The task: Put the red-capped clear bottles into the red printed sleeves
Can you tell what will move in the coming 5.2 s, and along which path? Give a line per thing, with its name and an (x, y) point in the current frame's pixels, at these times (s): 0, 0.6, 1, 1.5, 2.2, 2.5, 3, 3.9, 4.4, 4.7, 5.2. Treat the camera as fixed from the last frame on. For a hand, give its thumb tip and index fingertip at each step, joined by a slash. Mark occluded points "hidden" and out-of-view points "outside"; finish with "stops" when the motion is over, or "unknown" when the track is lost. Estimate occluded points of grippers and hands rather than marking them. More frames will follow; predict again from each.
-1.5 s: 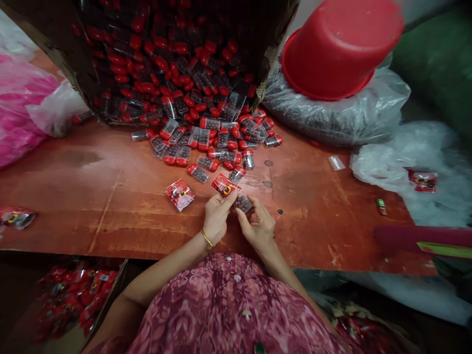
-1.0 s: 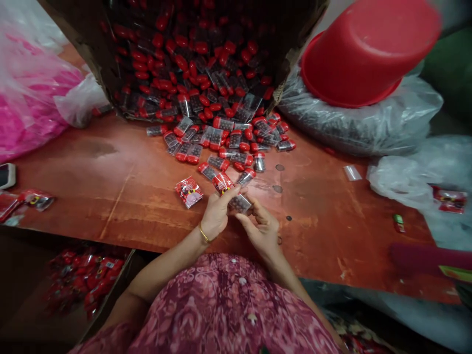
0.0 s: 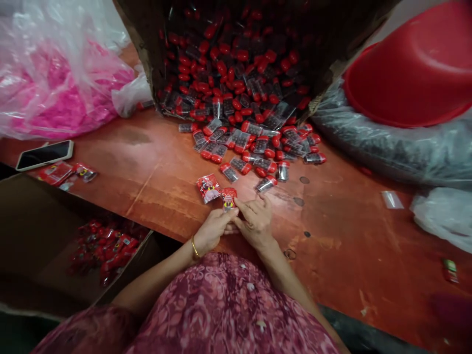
red printed sleeve: (209, 188) (209, 188) (215, 172) (215, 173) (240, 184) (241, 186) (244, 186) (250, 185) (245, 185) (242, 190) (238, 188)
red-capped clear bottle: (266, 184) (266, 182) (269, 186) (273, 186) (278, 187) (278, 187) (273, 200) (260, 204) (256, 203) (253, 203) (247, 199)
left hand: (244, 210)/(243, 219) (173, 194)/(172, 188) (220, 183)/(208, 169) (214, 174)/(214, 171) (246, 185)/(242, 188) (246, 184)/(242, 187) (250, 179)/(242, 186) (262, 198)/(256, 192) (259, 196)/(253, 193) (257, 194)/(252, 199) (257, 193)/(253, 196)
right hand: (231, 211)/(231, 199) (261, 193)/(257, 183) (264, 196)/(264, 185) (266, 196)/(264, 191) (248, 186)/(244, 199) (250, 190)/(241, 197) (282, 205)/(271, 199) (268, 205)/(258, 206) (264, 204)/(256, 201) (259, 201)/(252, 203) (255, 199)/(248, 200)

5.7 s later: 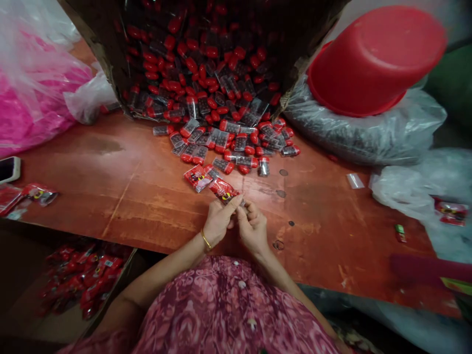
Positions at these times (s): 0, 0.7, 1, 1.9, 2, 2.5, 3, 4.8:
red printed sleeve: (223, 191) (204, 194) (209, 197) hidden hidden hidden hidden hidden
red-capped clear bottle: (233, 199) (207, 202) (211, 204) hidden hidden hidden hidden hidden
red printed sleeve: (198, 177) (198, 177) (198, 177) (197, 179) (198, 179) (217, 181) (216, 190) (228, 192)
red-capped clear bottle: (223, 165) (223, 165) (223, 165) (241, 189) (239, 190) (247, 185) (244, 192) (247, 211)
left hand: (243, 194)/(243, 198) (222, 202)/(223, 207) (225, 207)/(228, 212) (198, 180)/(199, 176) (197, 179)/(199, 176) (219, 185)/(217, 181) (221, 187)/(217, 188) (231, 189)/(229, 195)
right hand: (237, 205)/(236, 202) (211, 211)/(219, 205) (215, 213)/(213, 199) (253, 195)/(245, 186) (243, 196)/(236, 190) (225, 185)/(221, 195) (235, 194)/(241, 188) (244, 220)/(248, 206)

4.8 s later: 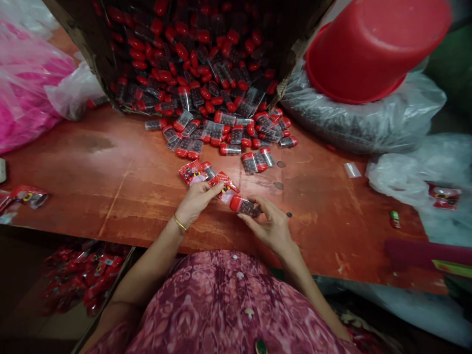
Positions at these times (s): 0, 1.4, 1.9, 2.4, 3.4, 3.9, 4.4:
red printed sleeve: (225, 187) (226, 187) (225, 177) (219, 180) (207, 180) (211, 186) (139, 184)
red-capped clear bottle: (244, 206) (243, 205) (242, 195) (231, 192) (221, 194) (220, 193) (145, 183)
left hand: (227, 184)/(226, 190) (235, 192)/(232, 192) (235, 189)/(238, 188) (233, 187)/(233, 191) (226, 182)/(226, 183) (229, 188)/(232, 198) (149, 177)/(162, 181)
right hand: (241, 214)/(245, 200) (237, 213)/(242, 201) (235, 200)/(239, 189) (238, 199)/(235, 199) (229, 200)/(230, 202) (225, 200)/(229, 203) (227, 170)/(237, 158)

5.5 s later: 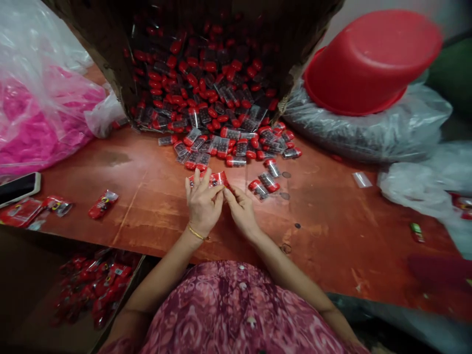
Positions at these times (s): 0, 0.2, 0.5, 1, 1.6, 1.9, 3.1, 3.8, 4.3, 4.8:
red printed sleeve: (212, 180) (230, 188) (230, 195) (230, 191) (234, 194) (237, 199) (233, 189) (233, 192) (231, 188) (228, 195)
red-capped clear bottle: (258, 189) (258, 189) (258, 189) (261, 203) (249, 216) (249, 213) (244, 204) (240, 202) (238, 199) (231, 202)
left hand: (222, 189)/(222, 185) (229, 193)/(227, 190) (234, 193)/(231, 195) (231, 187)/(229, 193) (243, 198)/(240, 196) (241, 196)/(241, 199) (244, 199)/(245, 207) (241, 195)/(244, 209) (244, 195)/(244, 208) (238, 202)/(242, 209)
right hand: (227, 192)/(221, 192) (238, 190)/(236, 202) (239, 195)/(234, 201) (262, 206)/(254, 201) (253, 216)/(247, 222) (252, 214)/(247, 217) (246, 208)/(242, 211) (244, 205)/(240, 210) (241, 206)/(237, 210) (231, 208)/(239, 215)

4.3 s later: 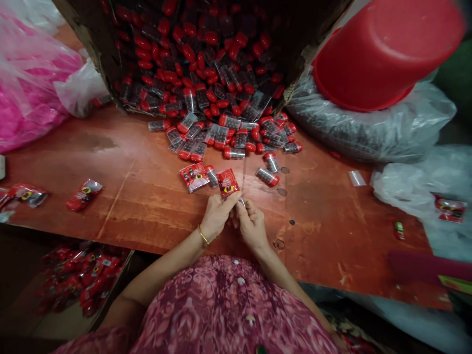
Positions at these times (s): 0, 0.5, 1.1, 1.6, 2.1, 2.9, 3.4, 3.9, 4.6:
red printed sleeve: (228, 183) (224, 190) (109, 189) stops
red-capped clear bottle: (235, 196) (228, 198) (116, 189) stops
red printed sleeve: (195, 176) (195, 176) (195, 176) (195, 173) (224, 182) (225, 181) (231, 187) (232, 187) (233, 195)
red-capped clear bottle: (268, 177) (268, 177) (255, 182) (258, 181) (262, 180) (264, 193) (250, 208) (245, 213) (243, 214)
left hand: (242, 192)/(241, 204) (236, 199)/(238, 206) (145, 172)/(156, 170) (196, 174)/(197, 170) unknown
right hand: (238, 203)/(233, 206) (227, 205)/(235, 211) (260, 186)/(252, 178) (242, 193)/(240, 188) (230, 185)/(226, 195) (255, 196)/(265, 187) (257, 208)/(246, 204) (251, 213)/(239, 212) (249, 210)/(238, 211)

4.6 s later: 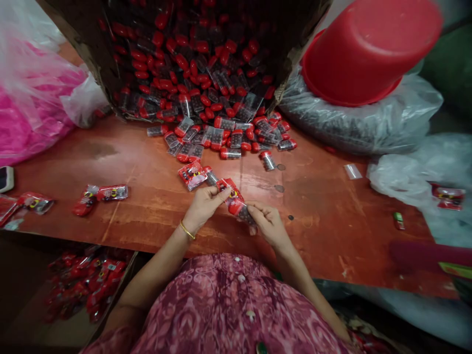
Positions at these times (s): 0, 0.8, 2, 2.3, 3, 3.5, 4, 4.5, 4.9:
red printed sleeve: (230, 194) (222, 173) (132, 187) (135, 190) stops
red-capped clear bottle: (241, 211) (236, 192) (135, 183) (137, 186) stops
red printed sleeve: (192, 175) (192, 175) (192, 175) (191, 174) (188, 167) (201, 169) (221, 189) (219, 185) (224, 187)
red-capped clear bottle: (268, 160) (268, 160) (261, 165) (253, 177) (256, 179) (256, 179) (256, 179) (257, 177) (254, 204)
left hand: (236, 192)/(235, 196) (235, 184)/(234, 185) (127, 176)/(146, 172) (196, 174)/(190, 168) (199, 175)/(197, 170) (206, 176)/(207, 170) (225, 187)/(224, 192) (222, 181)/(218, 188) (227, 182)/(224, 191)
right hand: (246, 207)/(236, 208) (245, 198)/(244, 199) (263, 171)/(260, 162) (253, 184)/(253, 172) (225, 191)/(219, 188) (215, 185)/(209, 183) (229, 190)/(229, 202) (252, 183)/(258, 173) (264, 204)/(254, 204)

